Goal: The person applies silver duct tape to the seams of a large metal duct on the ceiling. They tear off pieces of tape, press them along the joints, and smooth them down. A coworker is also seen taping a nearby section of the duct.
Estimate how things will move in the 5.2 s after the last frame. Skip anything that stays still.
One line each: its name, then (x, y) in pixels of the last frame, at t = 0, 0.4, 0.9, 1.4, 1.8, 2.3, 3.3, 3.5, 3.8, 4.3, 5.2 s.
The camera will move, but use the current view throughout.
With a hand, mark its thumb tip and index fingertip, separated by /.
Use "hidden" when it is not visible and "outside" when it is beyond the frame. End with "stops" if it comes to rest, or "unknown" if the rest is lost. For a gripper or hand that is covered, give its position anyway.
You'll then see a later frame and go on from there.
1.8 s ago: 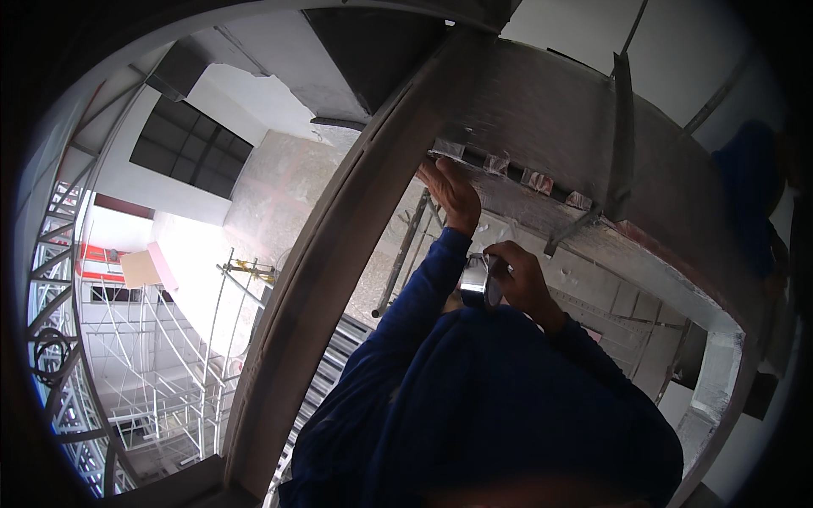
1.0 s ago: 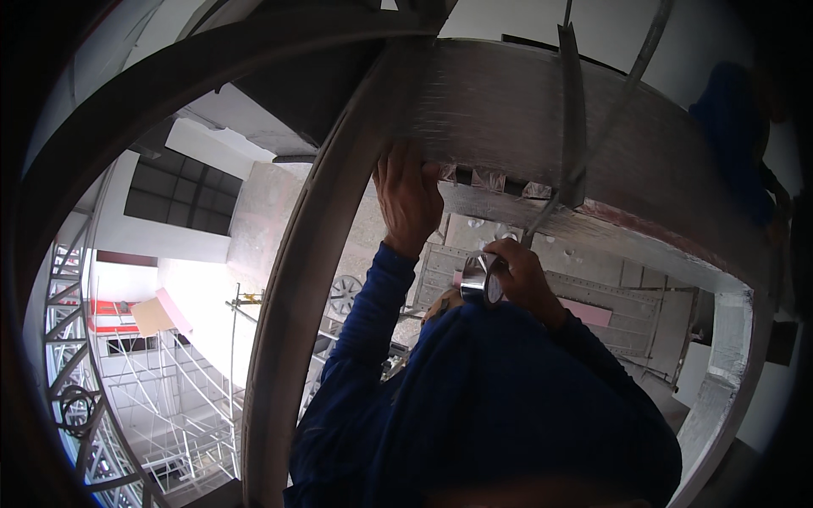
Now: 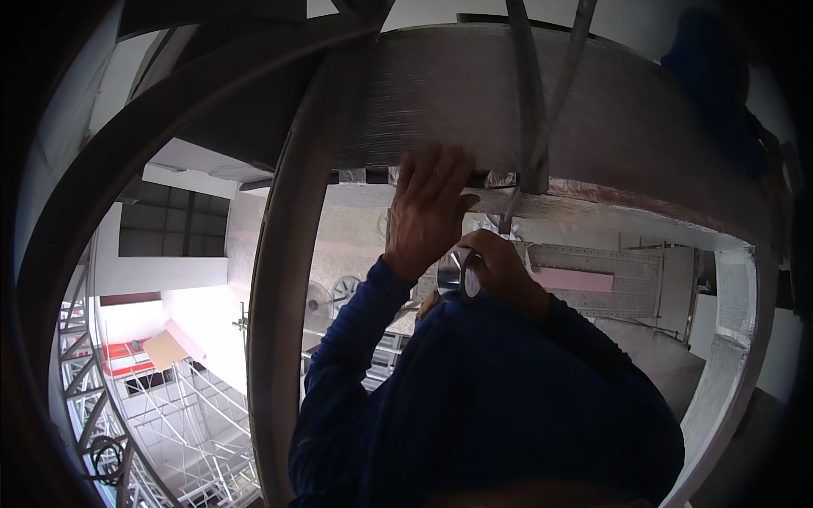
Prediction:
roll of silver foil tape: (459, 274) (458, 273) (467, 271) (470, 261) (467, 255) (448, 269) (444, 281) (441, 280) (441, 282) (436, 276) (437, 244)
left hand: (472, 199)/(470, 158) (460, 171)/(460, 152) (487, 178)/(490, 156) (404, 205)/(406, 195) (447, 259)/(432, 214) (426, 246)/(440, 226) (430, 252)/(457, 243) (439, 253)/(454, 241) (431, 252)/(453, 244) (435, 250)/(454, 239) (427, 222)/(424, 210)
right hand: (467, 262)/(462, 245) (465, 263)/(462, 245) (475, 259)/(472, 243) (481, 246)/(478, 231) (473, 237)/(463, 225) (474, 243)/(461, 226) (478, 253)/(477, 253) (476, 252)/(474, 252) (473, 251)/(468, 249) (470, 259)/(471, 253) (499, 202)/(497, 196)

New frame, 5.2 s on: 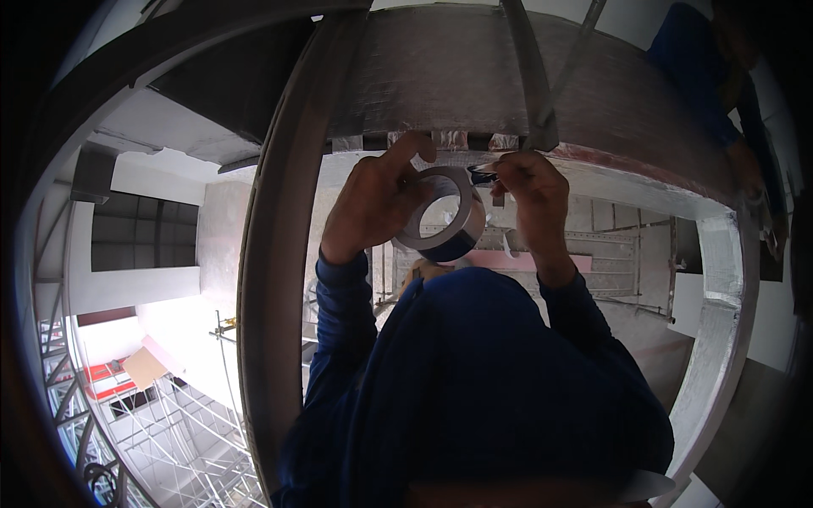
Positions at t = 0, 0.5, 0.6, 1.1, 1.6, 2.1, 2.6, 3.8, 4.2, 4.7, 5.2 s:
roll of silver foil tape: (440, 213) (433, 194) (429, 188) (425, 177) (431, 176) (428, 175) (425, 174) stops
left hand: (428, 190)/(424, 179) (411, 175)/(424, 169) (399, 172)/(414, 165) (400, 162)/(412, 157) (405, 158)/(417, 155) (399, 156)/(414, 154) (398, 156)/(410, 153) (392, 155)/(408, 152) (388, 158)/(408, 150) (390, 157)/(406, 153) (395, 158)/(408, 152)
right hand: (499, 168)/(497, 163) (510, 156)/(509, 153) (505, 155)/(508, 153) (501, 154)/(509, 149) (509, 152)/(518, 147) (503, 150)/(514, 144) (501, 149)/(511, 146) (499, 149)/(518, 156) (499, 149)/(523, 160) (471, 153)/(497, 175) (475, 173)/(450, 181)

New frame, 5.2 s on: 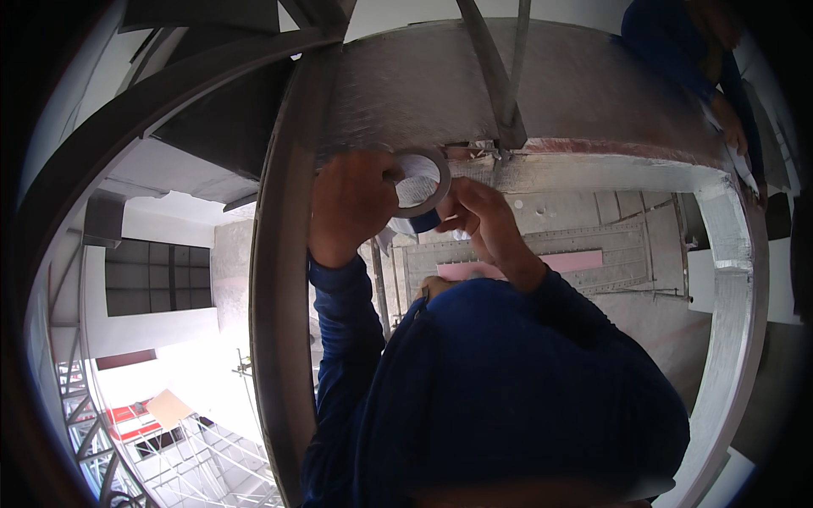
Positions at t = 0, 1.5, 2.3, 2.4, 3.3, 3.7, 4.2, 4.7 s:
roll of silver foil tape: (412, 185) (406, 205) (389, 230) (388, 227) (384, 232) (380, 234) (365, 221) (359, 212)
strip of white tape backing paper: (396, 231) (373, 242) (372, 295) (372, 296) (385, 318) (399, 313) (442, 283) (485, 253)
left hand: (382, 179)/(395, 172) (382, 245)/(353, 213) (377, 309)/(352, 264) (376, 310)/(350, 265) (349, 295)/(335, 244) (383, 277)/(369, 231) (385, 274)/(354, 230) (378, 259)/(348, 221)
right hand: (459, 182)/(439, 193) (455, 185)/(409, 194) (419, 182)/(375, 209) (417, 178)/(370, 211) (415, 177)/(370, 219) (413, 180)/(371, 209) (404, 185)/(377, 206) (442, 192)/(449, 177)

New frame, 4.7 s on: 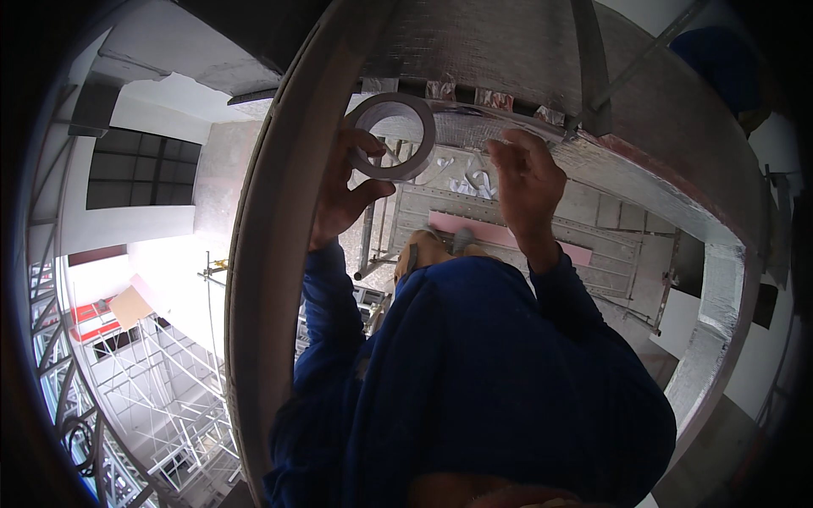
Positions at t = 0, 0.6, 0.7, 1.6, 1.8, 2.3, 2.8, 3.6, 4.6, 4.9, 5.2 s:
roll of silver foil tape: (390, 137) (388, 132) (388, 133) (384, 130) (383, 130) (385, 130) (381, 128) (369, 125) (373, 119) stops
left hand: (396, 196)/(375, 144) (395, 189)/(374, 141) (393, 188)/(372, 141) (392, 185)/(369, 142) (392, 185)/(370, 141) (393, 185)/(370, 139) (388, 180)/(363, 143) (379, 169)/(347, 138) (360, 141)/(347, 131) (359, 152)/(346, 141) (338, 155)/(324, 142)
right hand: (489, 146)/(500, 132) (507, 136)/(528, 103) (519, 134)/(536, 106) (547, 122)/(556, 108) (543, 136)/(552, 124) (470, 131)/(472, 119) (438, 119)/(428, 106) (419, 113)/(413, 104) (398, 112)/(393, 104) (387, 111)/(382, 101) (383, 108)/(376, 98)

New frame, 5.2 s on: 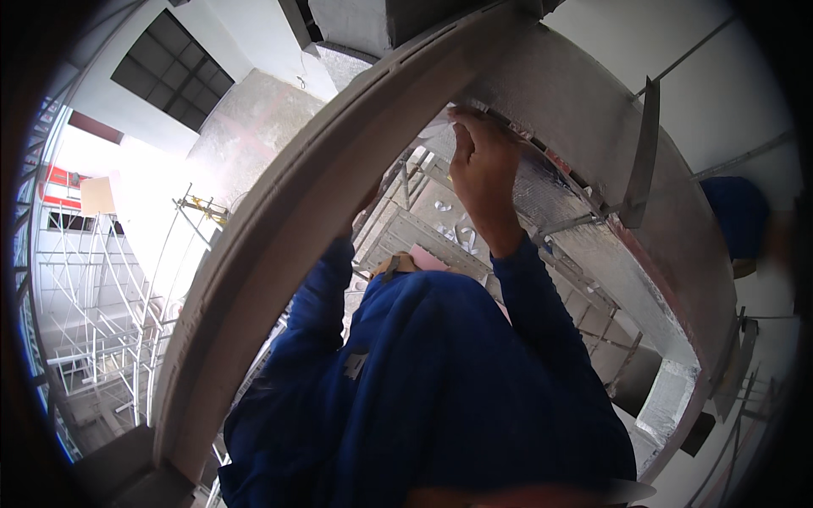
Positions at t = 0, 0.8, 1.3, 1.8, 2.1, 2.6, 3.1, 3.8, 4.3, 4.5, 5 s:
roll of silver foil tape: (434, 130) (417, 102) (414, 94) (409, 85) (412, 82) (405, 77) (404, 80) (358, 67) (354, 61) (350, 62) (342, 65)
left hand: (385, 147)/(379, 129) (388, 109)/(375, 97) (377, 94)/(360, 85) (385, 79)/(352, 72) (385, 71)/(356, 64) (380, 69)/(355, 60) (385, 69)/(362, 58) (356, 66)/(344, 57) (364, 61)/(343, 43) (361, 67)/(341, 46) (353, 74)/(318, 50)
right hand: (457, 125)/(457, 114) (453, 107)/(453, 99) (445, 102)/(445, 93) (431, 103)/(432, 94) (428, 101)/(430, 95) (427, 108)/(430, 99) (417, 109)/(425, 91) (365, 99)/(376, 86) (375, 106)/(378, 97) (376, 95)/(379, 84) (372, 89)/(381, 82)

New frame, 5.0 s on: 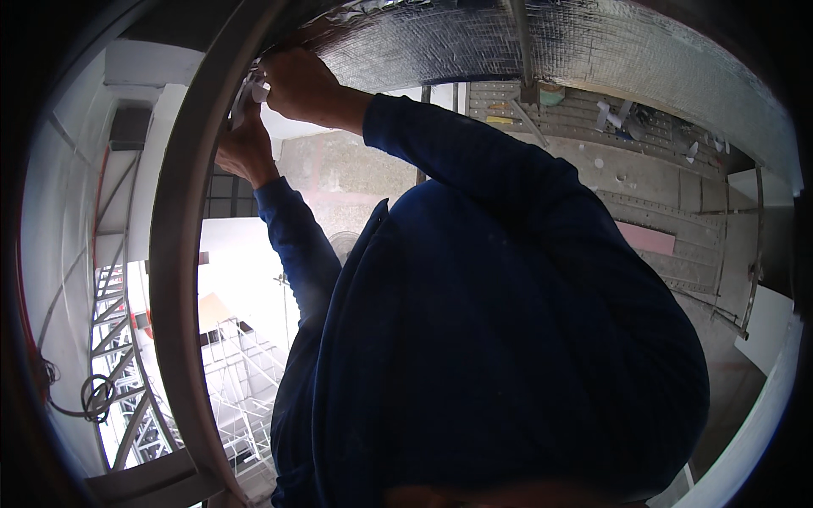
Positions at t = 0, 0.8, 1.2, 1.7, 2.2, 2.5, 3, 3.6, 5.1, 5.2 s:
roll of silver foil tape: (244, 97) (253, 86) (250, 91) (253, 92) (253, 93) (252, 97) (244, 110) (240, 113) (246, 135) (252, 141)
left hand: (257, 95)/(219, 103) (252, 94)/(214, 108) (249, 88)/(221, 104) (252, 95)/(225, 113) (250, 92)/(222, 107) (254, 96)/(225, 110) (257, 100)/(228, 115) (265, 100)/(242, 124) (252, 137)/(245, 156) (261, 139)/(259, 160)
right hand: (265, 93)/(269, 82) (272, 92)/(272, 84) (258, 96)/(261, 85) (261, 93)/(265, 85) (255, 94)/(262, 84) (252, 91)/(259, 83) (255, 92)/(261, 82) (254, 82)/(258, 77) (263, 91)/(265, 82) (284, 98)/(280, 88)

